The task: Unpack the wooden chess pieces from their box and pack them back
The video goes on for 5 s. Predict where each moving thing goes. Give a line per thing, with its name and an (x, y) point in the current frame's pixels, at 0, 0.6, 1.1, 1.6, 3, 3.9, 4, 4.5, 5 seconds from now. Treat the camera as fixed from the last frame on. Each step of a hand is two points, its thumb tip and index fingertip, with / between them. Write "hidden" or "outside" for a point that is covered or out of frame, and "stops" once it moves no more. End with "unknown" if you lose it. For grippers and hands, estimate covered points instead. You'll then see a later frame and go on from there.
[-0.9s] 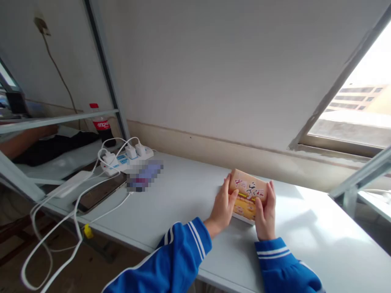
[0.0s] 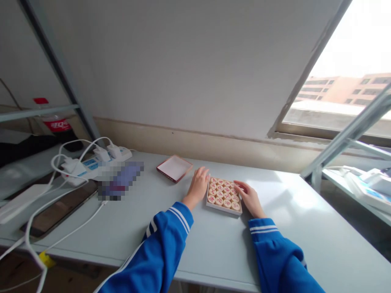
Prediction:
round wooden chess piece: (236, 186) (235, 188) (245, 187) stops
round wooden chess piece: hidden (235, 193) (235, 193) (235, 192) (246, 195) stops
left hand: (208, 173)/(209, 169) (210, 180)/(214, 177) (210, 181)/(213, 176) (209, 181)/(212, 177) (51, 234)/(46, 220) (33, 234)/(42, 219) (41, 231)/(47, 218) (86, 214)/(96, 204) (203, 183)/(208, 182)
right hand: (236, 185)/(233, 182) (234, 186)/(236, 185) (244, 182)/(243, 179) (234, 191)/(236, 190) (244, 188)/(248, 188) (236, 196)/(238, 193) (236, 198)/(235, 195) (234, 200)/(235, 197) (239, 198)/(237, 193)

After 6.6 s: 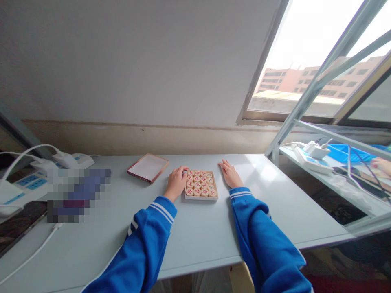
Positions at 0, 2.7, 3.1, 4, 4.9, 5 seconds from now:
round wooden chess piece: hidden hidden (205, 174) (220, 168) hidden hidden
right hand: (223, 168)/(217, 164) (210, 171)/(209, 168) (207, 173)/(206, 173) (219, 167)/(218, 165) (205, 181)/(202, 177) (205, 181)/(203, 177)

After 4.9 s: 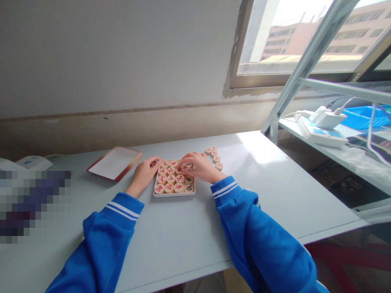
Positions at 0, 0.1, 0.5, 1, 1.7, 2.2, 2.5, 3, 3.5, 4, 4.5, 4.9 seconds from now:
round wooden chess piece: (179, 169) (180, 169) (191, 161) hidden hidden hidden hidden hidden hidden hidden hidden hidden
round wooden chess piece: hidden hidden hidden (186, 162) (199, 158) hidden hidden hidden hidden hidden hidden hidden
round wooden chess piece: hidden hidden hidden hidden hidden hidden hidden (172, 179) (174, 180) (199, 164) (202, 163) hidden
round wooden chess piece: hidden hidden hidden hidden hidden hidden hidden hidden hidden (181, 187) (179, 185) (188, 175)
right hand: (181, 173)/(178, 168) (182, 173)/(180, 168) (190, 163)/(192, 160) (186, 166)/(184, 161) (199, 161)/(198, 158) (197, 163)/(195, 160) (201, 160)/(201, 159) (179, 180)/(174, 175) (179, 184)/(177, 181) (200, 166)/(198, 165) (180, 188)/(174, 182) (184, 181)/(181, 177)

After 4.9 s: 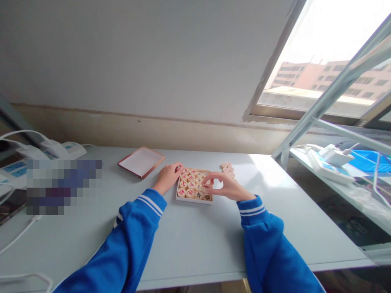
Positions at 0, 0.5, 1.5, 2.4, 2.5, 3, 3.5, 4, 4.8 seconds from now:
round wooden chess piece: (206, 185) (223, 179) hidden hidden hidden hidden hidden hidden hidden
round wooden chess piece: hidden hidden hidden hidden hidden (192, 181) (208, 174) hidden hidden
round wooden chess piece: hidden hidden hidden hidden hidden hidden hidden (202, 179) (238, 175)
right hand: (207, 189)/(204, 185) (219, 175)/(218, 165) (228, 167)/(228, 160) (235, 164)/(232, 160) (239, 163)/(237, 159) (196, 187)/(190, 181) (208, 176)/(209, 172) (207, 185)/(202, 177) (235, 175)/(235, 169)

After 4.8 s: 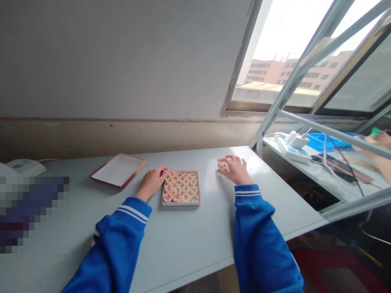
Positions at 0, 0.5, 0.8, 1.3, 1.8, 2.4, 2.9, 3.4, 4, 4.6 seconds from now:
round wooden chess piece: (177, 197) (176, 197) (176, 196) (226, 178) (231, 179) (231, 186) (225, 182) (220, 186) hidden hidden
right hand: (218, 170)/(218, 164) (183, 198)/(174, 194) (180, 201)/(175, 195) (223, 177)/(222, 169) (229, 182)/(227, 173) (230, 185)/(227, 181) (223, 184)/(220, 178) (221, 187)/(222, 186) (227, 178)/(222, 177) (213, 165)/(214, 154)

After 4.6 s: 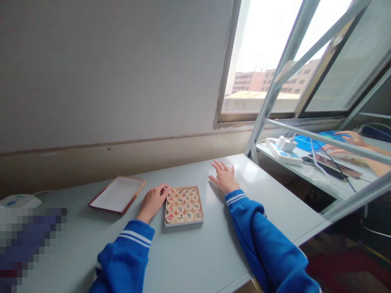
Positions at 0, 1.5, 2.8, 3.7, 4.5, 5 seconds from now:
round wooden chess piece: hidden hidden (215, 175) (208, 179) (213, 178) hidden
round wooden chess piece: hidden hidden hidden (173, 211) (173, 208) (209, 185)
right hand: (213, 177)/(212, 167) (193, 183)/(188, 172) (215, 172)/(216, 170) (208, 178)/(209, 178) (176, 216)/(170, 208) (209, 185)/(210, 183)

